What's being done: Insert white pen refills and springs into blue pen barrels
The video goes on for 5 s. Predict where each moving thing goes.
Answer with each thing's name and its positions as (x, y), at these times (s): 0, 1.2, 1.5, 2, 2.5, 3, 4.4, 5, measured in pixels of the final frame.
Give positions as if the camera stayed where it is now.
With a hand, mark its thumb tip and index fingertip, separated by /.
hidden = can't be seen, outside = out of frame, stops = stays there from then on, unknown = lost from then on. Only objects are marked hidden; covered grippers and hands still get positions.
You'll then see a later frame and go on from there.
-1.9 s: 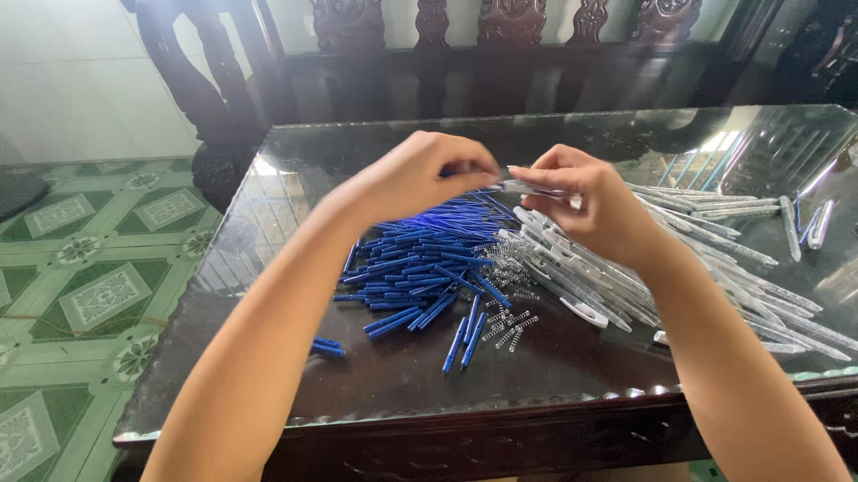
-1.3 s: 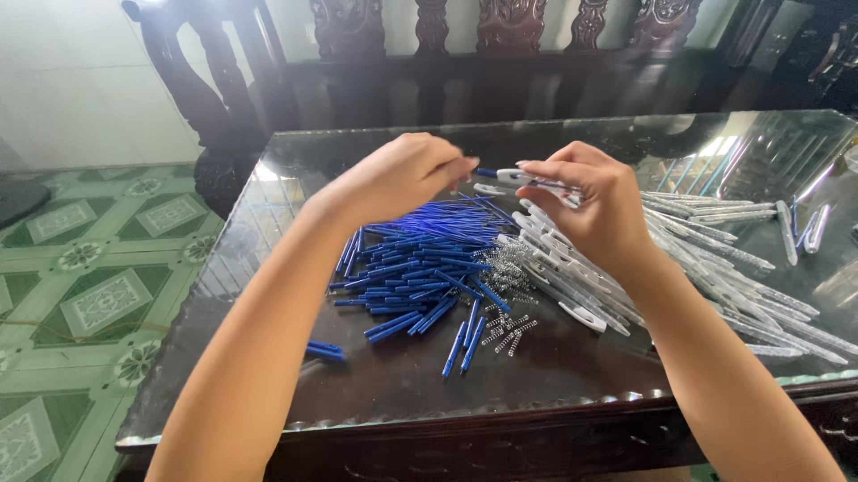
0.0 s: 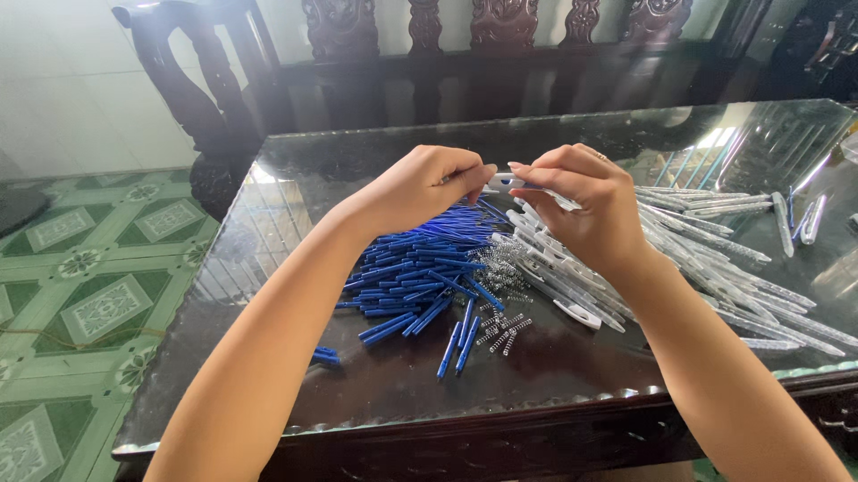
translucent white pen barrel: (539, 185) (328, 208) stops
translucent white pen barrel: hidden hidden hidden (548, 180) (535, 198) (535, 191) (547, 175) (534, 188)
left hand: (483, 172)/(475, 207) (358, 195)/(351, 187) (502, 267)/(491, 245) (493, 222)/(489, 217) (489, 203)/(501, 193) (485, 184)/(496, 185) (454, 233)/(453, 226) (438, 231)/(435, 222)
right hand: (514, 183)/(512, 176) (550, 204)/(553, 199) (543, 207)/(553, 201) (523, 183)/(518, 175) (518, 203)/(511, 194) (525, 194)/(516, 186) (538, 175)/(526, 162) (523, 192)/(515, 183)

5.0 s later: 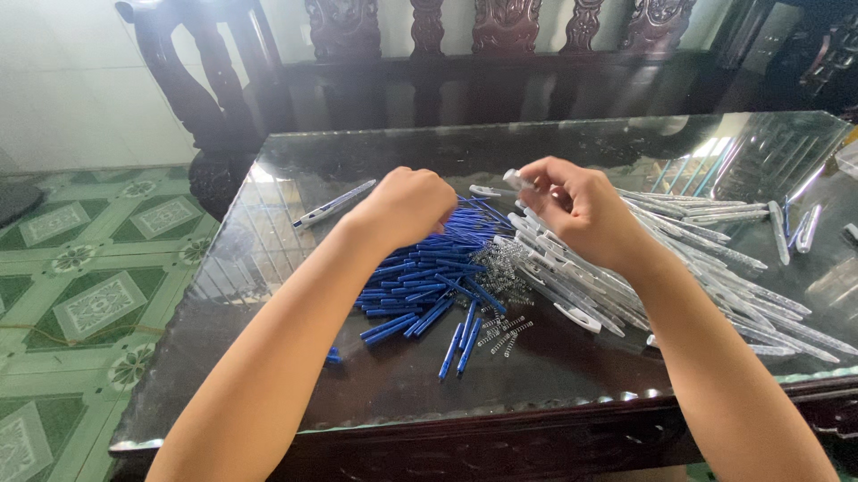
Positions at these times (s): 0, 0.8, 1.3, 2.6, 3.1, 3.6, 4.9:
translucent white pen barrel: (536, 191) (548, 196) (548, 206) (565, 190) (562, 194) (532, 197) (535, 193)
left hand: (439, 232)/(436, 224) (429, 243)/(429, 234) (441, 232)/(441, 227) (445, 181)/(455, 175) (449, 186)/(457, 183) (495, 199)/(498, 173) (490, 194)/(482, 212)
right hand: (526, 195)/(518, 185) (531, 201)/(529, 209) (539, 221)/(536, 229) (536, 197)/(532, 190) (533, 203)/(528, 187) (513, 201)/(498, 180) (517, 195)/(512, 182)

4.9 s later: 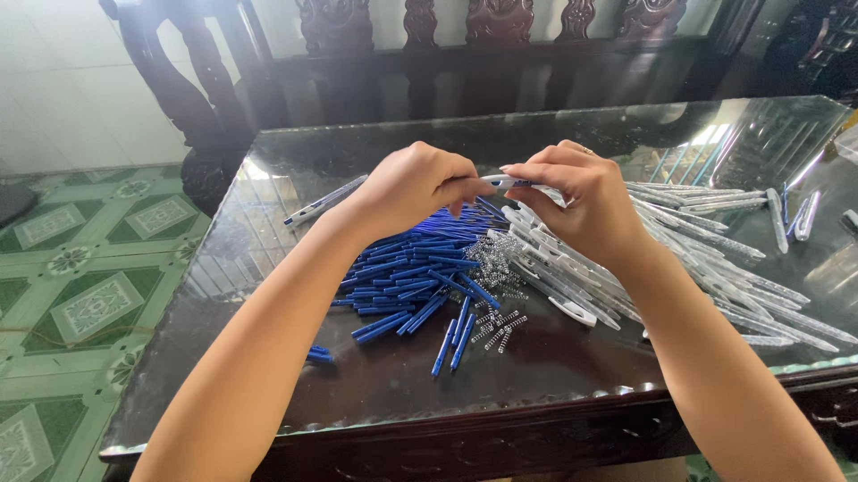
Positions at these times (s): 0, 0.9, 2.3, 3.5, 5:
translucent white pen barrel: (526, 185) (335, 185) stops
thin blue ink refill: hidden hidden (485, 147) (490, 192) (495, 188)
left hand: (482, 187)/(475, 205) (325, 200)/(292, 195) (470, 170)/(465, 169) (490, 200)/(474, 222) (506, 204)/(505, 201)
right hand: (510, 187)/(504, 174) (546, 204)/(551, 203) (515, 193)/(510, 181) (530, 198)/(526, 195) (530, 216)/(524, 212)

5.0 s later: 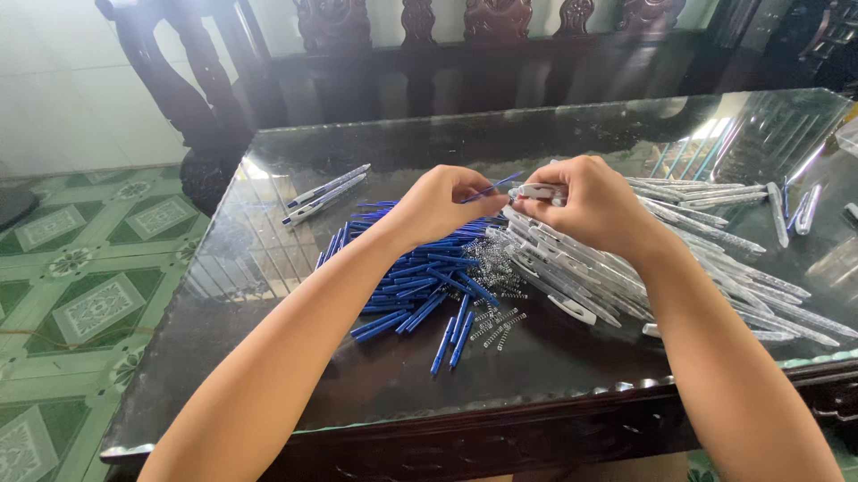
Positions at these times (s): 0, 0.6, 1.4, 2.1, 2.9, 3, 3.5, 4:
translucent white pen barrel: (542, 194) (567, 168) (564, 173) (546, 189) (528, 188) (531, 187) (532, 194) (531, 206)
left hand: (503, 202)/(502, 198) (487, 181)/(491, 185) (487, 189)/(492, 191) (489, 190)/(494, 183) (493, 188)/(495, 183) (489, 188)/(484, 175) (458, 165)/(458, 166) (396, 248)/(401, 239)
right hand: (527, 214)/(522, 210) (540, 172)/(530, 172) (539, 177)/(531, 177) (528, 190)/(518, 188) (511, 205)/(495, 189) (509, 199)/(496, 175) (512, 210)/(495, 200) (519, 221)/(498, 219)

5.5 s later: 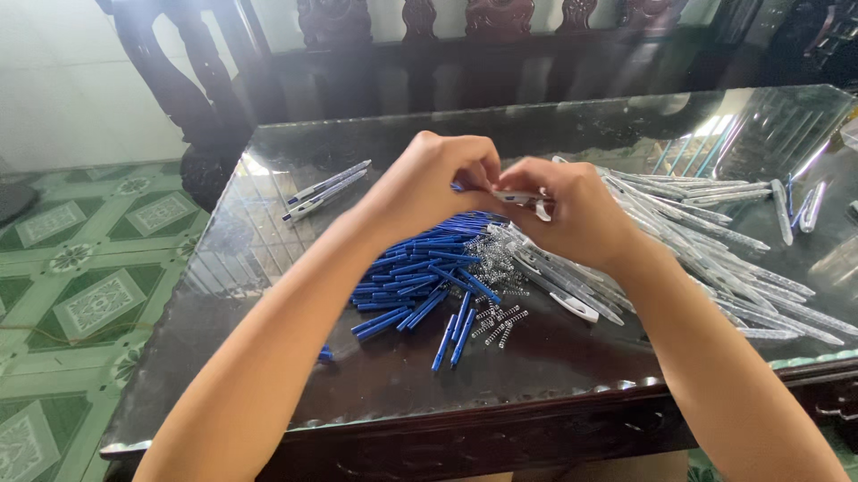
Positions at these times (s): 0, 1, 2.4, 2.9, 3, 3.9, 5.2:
translucent white pen barrel: (526, 199) (534, 183) (324, 173) (312, 169) stops
translucent white pen barrel: hidden hidden hidden (562, 156) (553, 166) (537, 197) (539, 195)
blue plastic pen tube: (459, 186) (488, 184) hidden hidden hidden hidden hidden
left hand: (505, 210)/(499, 187) (494, 197)/(474, 183) (293, 196)/(279, 192) (309, 185)/(277, 178) (314, 182)/(289, 168) (490, 233)/(495, 222) (506, 194)/(508, 188)
right hand: (499, 209)/(495, 192) (503, 191)/(493, 175) (552, 196)/(561, 184) (545, 156)/(539, 154) (527, 172)/(523, 172) (527, 212)/(529, 207) (512, 211)/(509, 205)

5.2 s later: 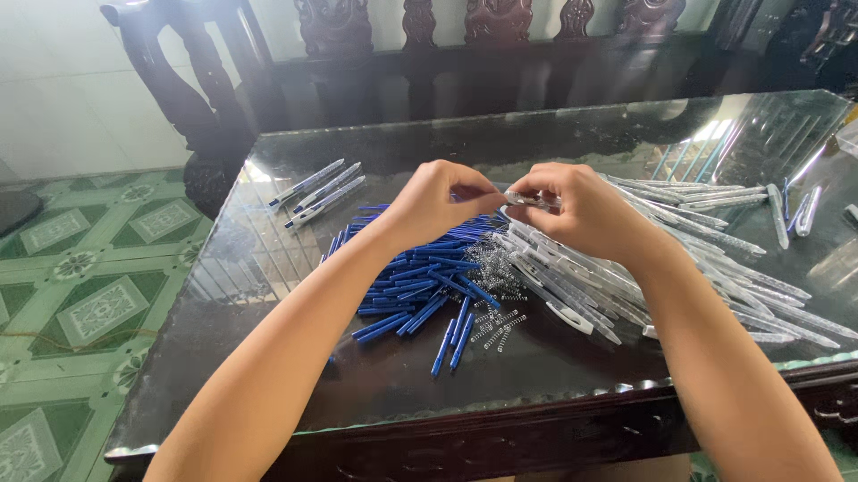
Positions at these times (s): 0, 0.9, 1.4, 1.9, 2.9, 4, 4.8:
translucent white pen barrel: (536, 202) (541, 186) (556, 182) (540, 209) (533, 207) (525, 202) (532, 184)
thin blue ink refill: hidden (451, 186) (501, 180) (501, 216) hidden hidden hidden
blue plastic pen tube: hidden hidden hidden hidden (477, 203) hidden (478, 180)
left hand: (503, 201)/(505, 195) (431, 188)/(430, 188) (441, 247)/(441, 238) (439, 241)/(441, 233) (490, 215)/(497, 210) (506, 163)/(492, 168) (474, 185)/(472, 189)
right hand: (510, 218)/(507, 212) (508, 202)/(510, 184) (539, 192)/(530, 189) (527, 225)/(526, 226) (512, 227)/(508, 222) (488, 203)/(480, 192) (512, 189)/(507, 173)

